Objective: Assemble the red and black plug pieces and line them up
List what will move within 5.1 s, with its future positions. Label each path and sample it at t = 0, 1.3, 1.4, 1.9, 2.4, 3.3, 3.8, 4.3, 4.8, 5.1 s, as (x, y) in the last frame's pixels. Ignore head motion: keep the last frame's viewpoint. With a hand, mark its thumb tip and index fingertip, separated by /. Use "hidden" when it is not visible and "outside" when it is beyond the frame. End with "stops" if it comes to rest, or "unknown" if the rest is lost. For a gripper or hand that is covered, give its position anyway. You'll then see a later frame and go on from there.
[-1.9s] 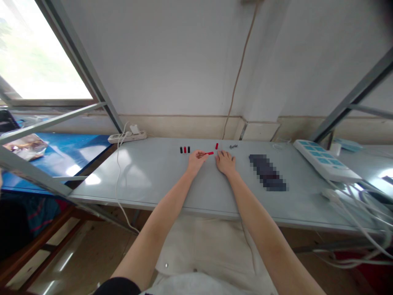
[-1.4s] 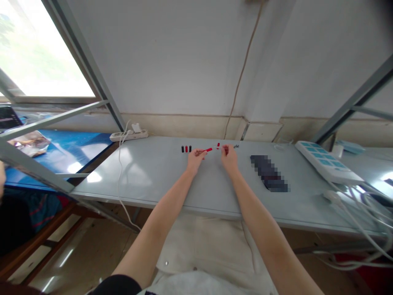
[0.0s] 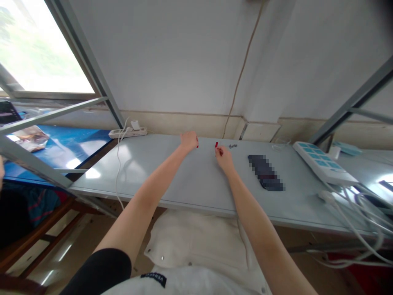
red plug piece: (216, 145) (216, 145) (216, 145) (214, 146) (211, 147) (204, 147) (207, 148) (205, 150) (202, 149) (197, 147)
left hand: (199, 142)/(197, 143) (213, 146)/(216, 141) (216, 150)/(220, 143) (216, 147)/(218, 146) (209, 150)/(209, 149) (202, 149)/(200, 149) (204, 149)/(202, 149) (203, 148)/(202, 148) (189, 142)/(190, 144) (190, 143)/(191, 146)
right hand: (216, 149)/(215, 150) (222, 152)/(221, 149) (222, 153)/(222, 149) (220, 154)/(220, 150) (214, 153)/(217, 148) (219, 145)/(219, 147) (221, 145)/(220, 148) (207, 153)/(209, 152) (200, 152)/(200, 152) (197, 150)/(198, 150)

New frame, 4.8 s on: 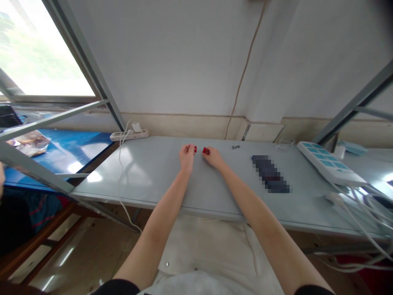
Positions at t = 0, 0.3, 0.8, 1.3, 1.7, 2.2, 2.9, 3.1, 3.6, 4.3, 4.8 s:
red plug piece: (205, 151) (200, 149) (200, 149) (200, 149) (200, 149) (200, 149) (205, 150) (206, 151) (210, 152) (213, 155) (213, 151)
left hand: (193, 144)/(193, 146) (193, 146)/(194, 148) (204, 156)/(204, 156) (208, 159)/(209, 161) (207, 160)/(208, 161) (208, 160)/(208, 161) (204, 156)/(199, 142) (204, 156)/(199, 143) (208, 153)/(208, 151) (211, 155)/(211, 153) (212, 152)/(212, 152)
right hand: (203, 154)/(203, 154) (200, 152)/(201, 152) (211, 154)/(213, 151) (216, 157)/(214, 158) (215, 159)/(214, 160) (215, 159)/(214, 160) (215, 159)/(213, 160) (214, 159)/(212, 160) (218, 153)/(218, 160) (219, 151)/(220, 161) (222, 150)/(220, 157)

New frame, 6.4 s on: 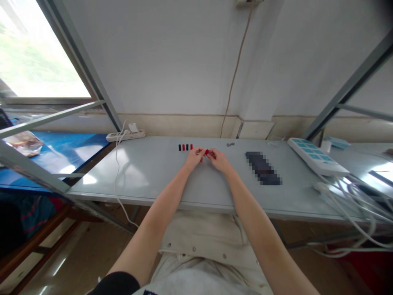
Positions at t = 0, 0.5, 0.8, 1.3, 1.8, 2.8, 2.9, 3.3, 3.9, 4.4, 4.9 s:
red plug piece: (191, 147) (191, 147) (191, 147) (191, 147) (191, 147) (197, 147) (201, 146) (206, 145) (207, 148) (203, 149) (201, 147)
red plug piece: (207, 152) (216, 148) (215, 146) stops
left hand: (206, 150)/(206, 153) (203, 152)/(204, 153) (205, 156)/(206, 156) (205, 156)/(206, 157) (205, 156)/(206, 157) (195, 149)/(198, 147) (198, 149)/(201, 146) (203, 145)/(202, 145) (208, 150)/(207, 148) (202, 146)/(202, 148) (203, 144)/(200, 146)
right hand: (208, 155)/(207, 155) (215, 151)/(215, 151) (215, 149)/(216, 149) (213, 149)/(214, 150) (215, 151)/(215, 150) (208, 152)/(209, 154) (208, 152)/(208, 154) (212, 146)/(211, 150) (213, 144)/(213, 153) (208, 151)/(208, 149) (208, 153)/(206, 152)

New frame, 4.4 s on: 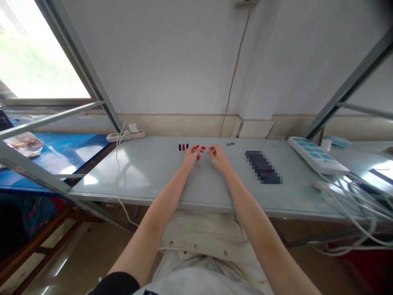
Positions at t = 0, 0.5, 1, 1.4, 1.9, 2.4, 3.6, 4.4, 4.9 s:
red plug piece: (203, 148) (201, 147) (201, 147) (209, 153) (211, 150) stops
black plug piece: (187, 146) (187, 146) (187, 146) (187, 146) (187, 146) (187, 146) (187, 146) (198, 147) (206, 148)
left hand: (202, 146)/(202, 148) (203, 144)/(200, 146) (204, 146)/(201, 146) (212, 154)/(210, 154) (214, 151)/(213, 150) (214, 152)/(212, 151) (192, 149)/(190, 145) (192, 152)/(188, 142) (204, 148)/(203, 146)
right hand: (208, 150)/(208, 149) (208, 153)/(206, 152) (213, 157)/(213, 155) (220, 154)/(220, 154) (217, 153)/(218, 153) (217, 153)/(217, 154) (215, 153)/(215, 157) (213, 153)/(214, 158) (211, 146)/(209, 155)

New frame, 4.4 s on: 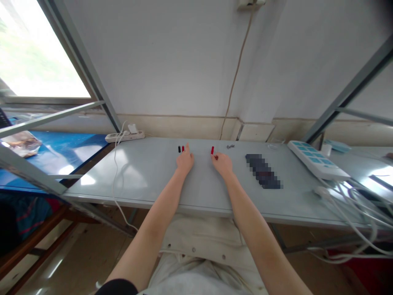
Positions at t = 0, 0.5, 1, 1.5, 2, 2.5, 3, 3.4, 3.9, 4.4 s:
black plug piece: (198, 150) (205, 151) (204, 149) (203, 149) (199, 147) (202, 150) (211, 154) stops
left hand: (191, 154)/(187, 144) (203, 151)/(203, 149) (205, 151)/(205, 152) (202, 149)/(201, 154) (199, 148)/(198, 150) (204, 152)/(202, 151) (213, 156)/(211, 155) (212, 158)/(210, 157) (196, 154)/(193, 144) (186, 149)/(188, 146)
right hand: (212, 156)/(213, 161) (211, 149)/(209, 158) (211, 148)/(209, 157) (209, 150)/(207, 155) (207, 153)/(205, 150) (221, 158)/(221, 157) (220, 159)/(220, 158) (218, 159)/(218, 158) (215, 159)/(220, 159) (203, 158)/(207, 163)

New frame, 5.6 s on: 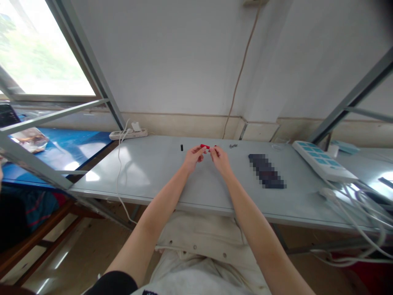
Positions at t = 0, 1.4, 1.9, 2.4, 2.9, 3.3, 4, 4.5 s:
red plug piece: (205, 147) (214, 156) stops
black plug piece: (182, 147) (182, 147) (182, 147) (182, 147) (182, 147) (182, 147) (181, 146) (203, 151)
left hand: (206, 148)/(206, 150) (216, 158)/(214, 158) (204, 154)/(204, 149) (187, 148)/(184, 144) (178, 146)/(171, 143) (183, 147)/(175, 146) (186, 147)/(184, 146) (206, 152)/(207, 150)
right hand: (211, 148)/(209, 153) (219, 160)/(221, 161) (218, 162)/(223, 161) (218, 160)/(223, 160) (219, 158)/(226, 158) (218, 159)/(225, 158) (219, 159)/(225, 158) (219, 147)/(218, 155)

